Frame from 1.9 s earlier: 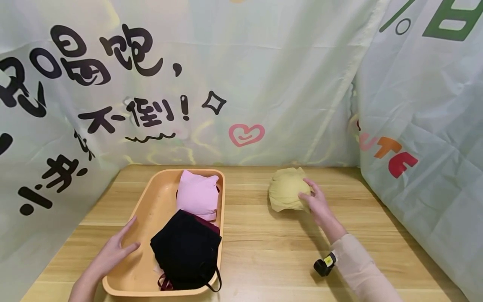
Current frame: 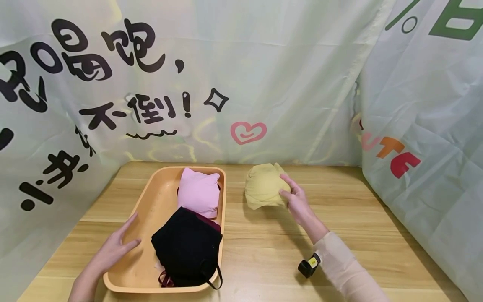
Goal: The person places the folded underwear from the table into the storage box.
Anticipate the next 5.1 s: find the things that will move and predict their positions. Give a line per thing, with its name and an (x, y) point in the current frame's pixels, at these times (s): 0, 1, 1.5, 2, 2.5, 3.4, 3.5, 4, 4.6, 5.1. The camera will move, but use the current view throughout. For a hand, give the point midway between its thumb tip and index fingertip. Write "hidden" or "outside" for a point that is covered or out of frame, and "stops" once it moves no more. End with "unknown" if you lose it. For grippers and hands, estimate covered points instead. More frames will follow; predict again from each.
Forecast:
folded yellow bra: (266, 186) (253, 181) (247, 182) (239, 183) (236, 186) (224, 189) (222, 189) (212, 190) (202, 186) (198, 186)
right hand: (285, 183) (275, 180) (268, 180) (260, 181) (256, 184) (243, 186) (241, 186) (231, 186) (219, 184) (214, 186)

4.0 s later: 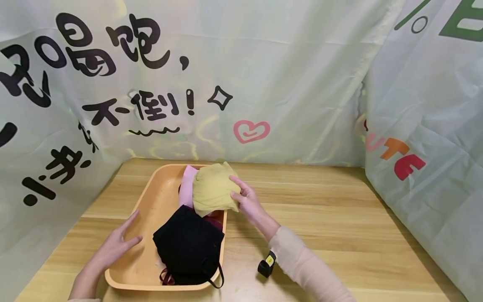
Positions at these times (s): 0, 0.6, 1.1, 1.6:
folded yellow bra: (214, 189) (204, 184) (200, 185) (200, 186)
right hand: (234, 185) (222, 183) (216, 185) (214, 185)

